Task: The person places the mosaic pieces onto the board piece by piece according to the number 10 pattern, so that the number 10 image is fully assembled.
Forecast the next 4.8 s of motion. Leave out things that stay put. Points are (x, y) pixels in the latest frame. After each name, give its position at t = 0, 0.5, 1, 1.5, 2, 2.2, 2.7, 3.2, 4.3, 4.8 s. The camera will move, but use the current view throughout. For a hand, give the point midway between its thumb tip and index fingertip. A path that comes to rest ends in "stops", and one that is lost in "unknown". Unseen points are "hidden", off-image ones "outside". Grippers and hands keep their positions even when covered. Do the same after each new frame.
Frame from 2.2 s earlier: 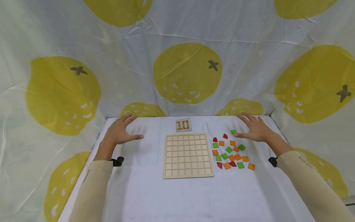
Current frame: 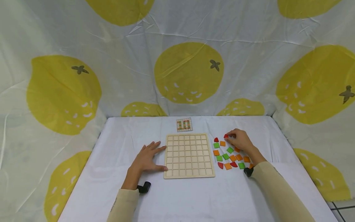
red quarter-circle tile: (226, 136) (223, 136) (211, 139) (202, 141) (198, 141) stops
right hand: (223, 137) (219, 137) (208, 140) (198, 142) (195, 143) (194, 143) (197, 142) (212, 140) (231, 144) (231, 144)

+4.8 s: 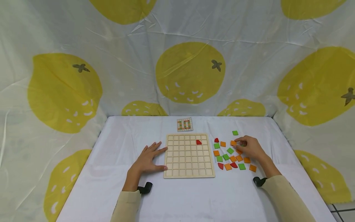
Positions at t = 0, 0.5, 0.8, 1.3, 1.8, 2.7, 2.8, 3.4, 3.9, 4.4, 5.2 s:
orange square tile: (234, 143) (226, 139) (217, 139) (202, 141) (194, 142) stops
right hand: (231, 144) (224, 141) (215, 140) (199, 142) (191, 142) (193, 141) (196, 141) (210, 140) (214, 140) (214, 141) (210, 139)

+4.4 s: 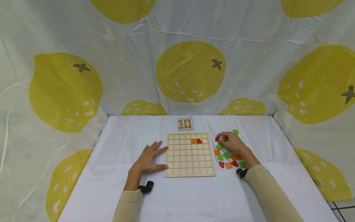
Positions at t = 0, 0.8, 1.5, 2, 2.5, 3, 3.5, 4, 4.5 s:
red quarter-circle tile: (217, 139) (214, 137) (198, 137) (189, 141) stops
right hand: (214, 140) (211, 138) (195, 138) (186, 141) (185, 142) (186, 141) (200, 138) (223, 140) (238, 146)

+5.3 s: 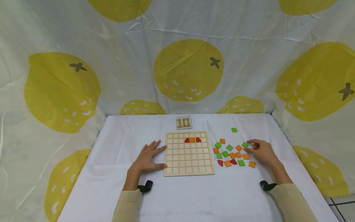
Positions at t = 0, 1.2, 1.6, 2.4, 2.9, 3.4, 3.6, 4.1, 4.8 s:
green square tile: (245, 145) (223, 140) (207, 143) (199, 145) stops
right hand: (243, 146) (220, 141) (205, 144) (196, 146) (196, 146) (202, 143) (208, 142) (223, 135) (231, 130)

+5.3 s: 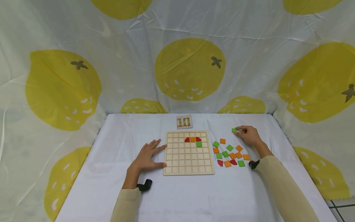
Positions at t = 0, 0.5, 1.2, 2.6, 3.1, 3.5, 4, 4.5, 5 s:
green square tile: (234, 131) (234, 132) (221, 134) (188, 144) stops
right hand: (233, 132) (232, 133) (219, 136) (184, 145) (184, 145) (189, 144) (210, 147) (233, 153) (246, 159)

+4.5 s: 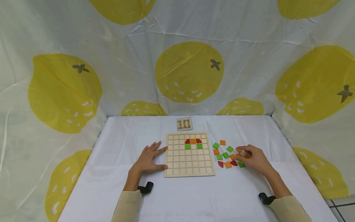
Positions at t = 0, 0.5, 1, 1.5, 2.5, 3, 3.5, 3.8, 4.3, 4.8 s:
orange square tile: (253, 164) (253, 164) (253, 163) (250, 159) (215, 149) (203, 151) (200, 151) stops
right hand: (233, 155) (246, 160) (249, 164) (246, 160) (210, 151) (198, 152) (196, 153) (197, 153) (210, 150) (227, 152)

